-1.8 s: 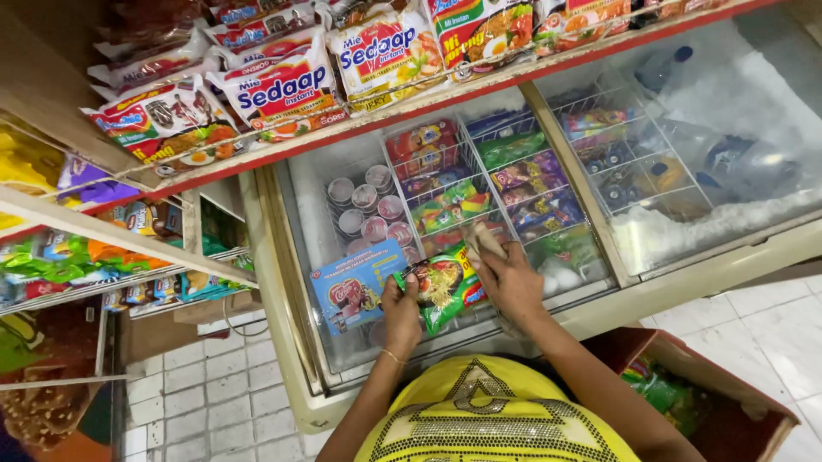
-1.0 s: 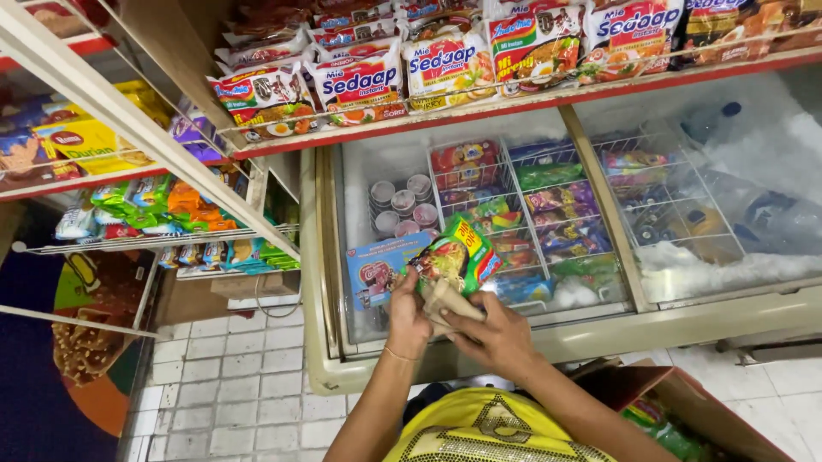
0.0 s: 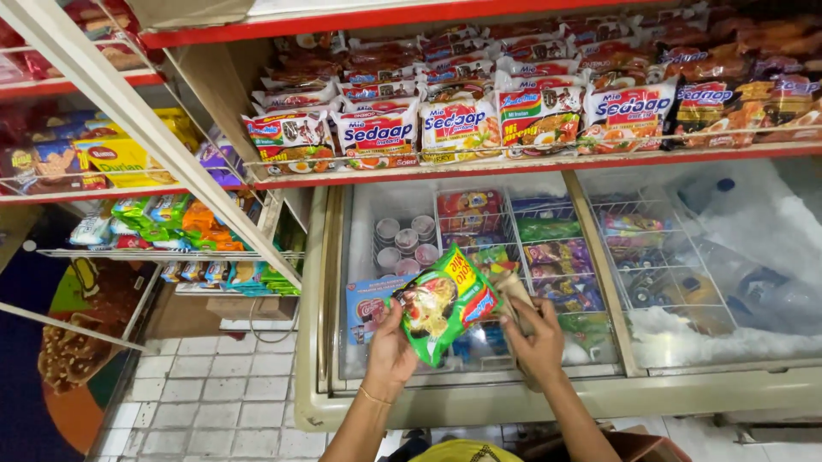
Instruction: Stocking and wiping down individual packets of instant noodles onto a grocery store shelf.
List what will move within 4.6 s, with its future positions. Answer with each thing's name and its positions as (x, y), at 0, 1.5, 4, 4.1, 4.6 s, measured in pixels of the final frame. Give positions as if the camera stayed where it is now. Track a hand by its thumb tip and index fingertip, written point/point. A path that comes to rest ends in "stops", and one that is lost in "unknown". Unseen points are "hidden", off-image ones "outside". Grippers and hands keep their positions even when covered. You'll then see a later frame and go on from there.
green Indomie Soto Mie noodle packet: (442, 304) (438, 348) (411, 348) (409, 348) hidden
beige wiping cloth: (516, 298) (539, 316) stops
left hand: (394, 304)/(402, 302) (405, 352)/(418, 312) (378, 310)/(388, 314) (374, 310)/(388, 315) unknown
right hand: (502, 322)/(512, 302) (503, 351)/(501, 349) (455, 357)/(461, 372) (455, 355)/(461, 370) outside

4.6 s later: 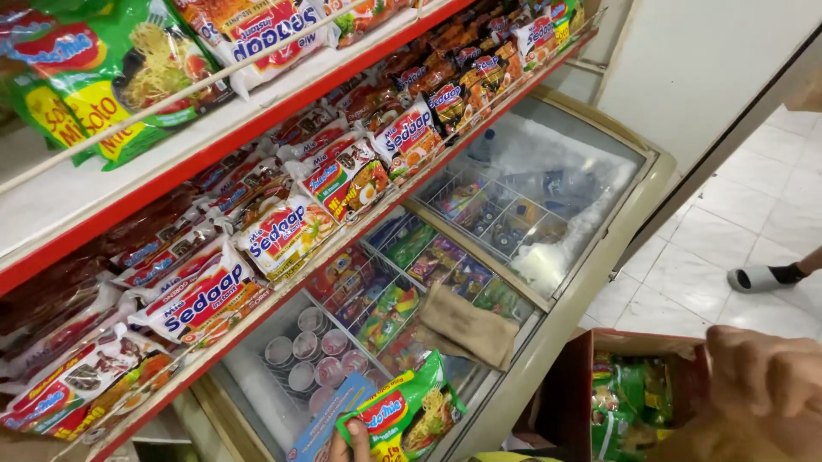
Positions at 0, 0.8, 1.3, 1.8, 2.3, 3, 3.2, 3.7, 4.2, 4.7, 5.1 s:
green Indomie Soto Mie noodle packet: hidden hidden (428, 423) (387, 423) (13, 237) outside outside outside outside outside hidden
right hand: outside/(787, 418) outside/(797, 406) (466, 427)/(452, 386) (408, 406)/(394, 390) (70, 247)/outside outside outside unknown

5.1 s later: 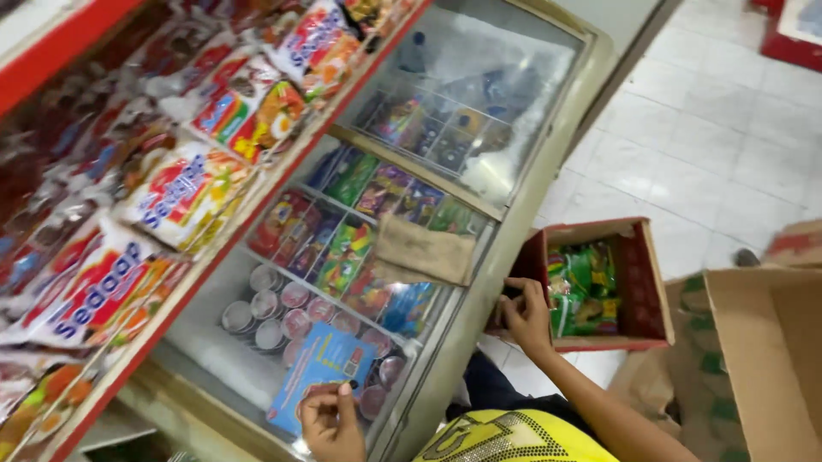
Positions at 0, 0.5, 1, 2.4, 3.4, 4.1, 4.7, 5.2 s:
green Indomie Soto Mie noodle packet: hidden hidden (566, 305) (502, 329) (357, 357) (400, 290) (409, 299) (354, 294)
beige wiping cloth: (424, 252) (424, 252) (424, 252) (424, 252) (404, 258) (364, 300) (392, 233) (387, 254)
left hand: (345, 390)/(337, 402) (449, 329)/(441, 345) (490, 305)/(490, 308) (510, 342)/(488, 303) (318, 386)/(340, 371) (377, 321)/(390, 312) (374, 317)/(395, 309) (338, 333)/(349, 311)
right hand: (504, 301)/(508, 284) (592, 307)/(591, 300) (574, 271)/(576, 266) (515, 313)/(510, 312) (420, 300)/(401, 256) (390, 319)/(376, 307) (408, 255)/(402, 244) (413, 252)/(408, 235)

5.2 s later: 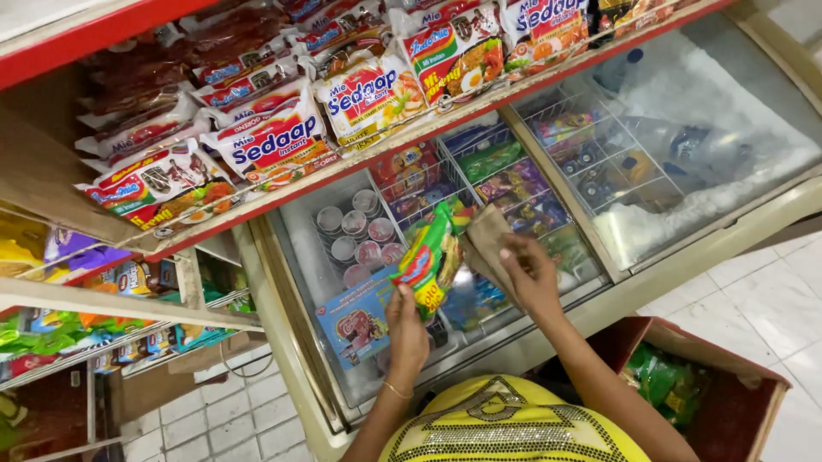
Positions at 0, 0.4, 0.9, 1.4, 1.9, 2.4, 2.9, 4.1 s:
green Indomie Soto Mie noodle packet: (430, 261) (499, 269) (481, 324) (443, 273) (444, 289) (461, 285) (463, 279) (470, 281)
beige wiping cloth: (492, 246) (500, 235) (500, 235) (486, 225) (440, 251) (471, 237) (485, 220) (514, 251)
left hand: (400, 283)/(418, 272) (475, 323)/(477, 318) (460, 332)/(457, 304) (416, 284)/(410, 274) (454, 297)/(440, 283) (457, 292)/(444, 279) (455, 287)/(443, 276) (443, 297)/(439, 277)
right hand: (501, 255)/(505, 238) (512, 276)/(504, 262) (492, 320)/(483, 292) (492, 280)/(482, 243) (446, 284)/(444, 262) (474, 260)/(473, 247) (485, 240)/(484, 226) (512, 269)/(509, 249)

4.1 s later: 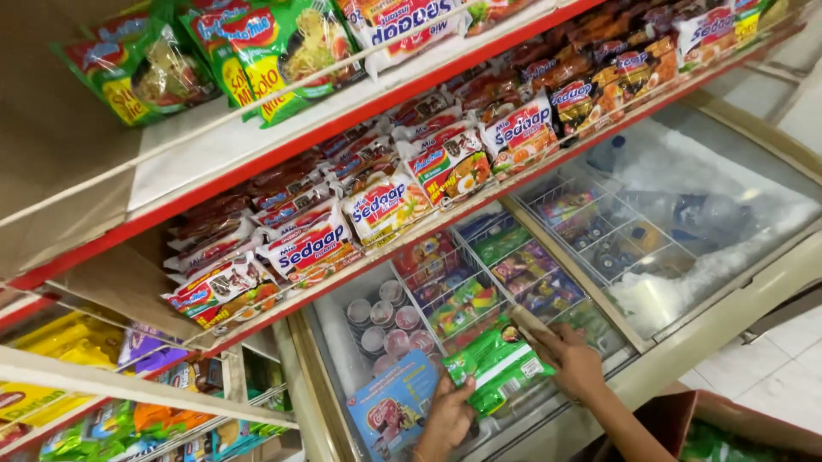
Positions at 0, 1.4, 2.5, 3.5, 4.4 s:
green Indomie Soto Mie noodle packet: (498, 364) (500, 381) (474, 370) (488, 385) (509, 350)
beige wiping cloth: (536, 331) (557, 393) (528, 346) (554, 333) (593, 334)
left hand: (473, 382)/(467, 362) (472, 349)/(475, 345) (438, 332)/(450, 342) (453, 342)/(459, 361) (458, 332)/(475, 324)
right hand: (538, 350)/(532, 330) (531, 346)/(525, 336) (517, 379)/(515, 353) (553, 348)/(554, 333) (561, 377)/(563, 370)

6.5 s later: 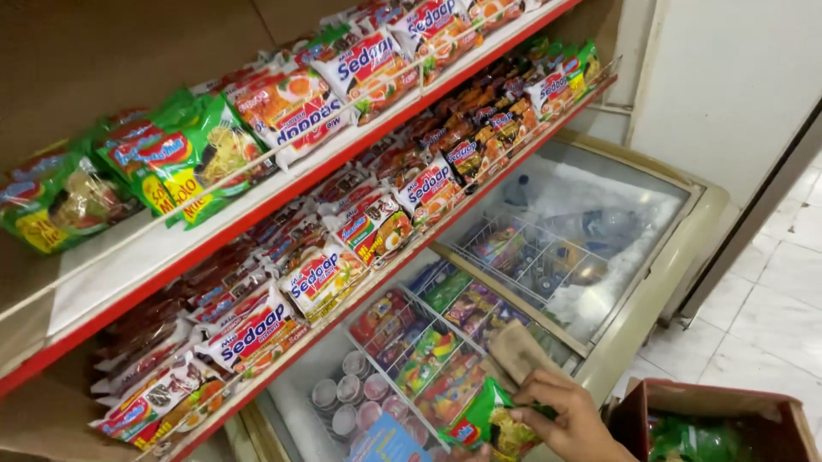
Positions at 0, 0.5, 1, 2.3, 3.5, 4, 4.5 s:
green Indomie Soto Mie noodle packet: (495, 424) (481, 427) (455, 423) (57, 196) (68, 184) (85, 175) hidden
right hand: (514, 415)/(517, 414) (497, 415)/(501, 414) (486, 409)/(483, 394) (116, 153)/(111, 152) (103, 164)/(113, 160) (59, 121)/(61, 108) (464, 378)/(454, 378)

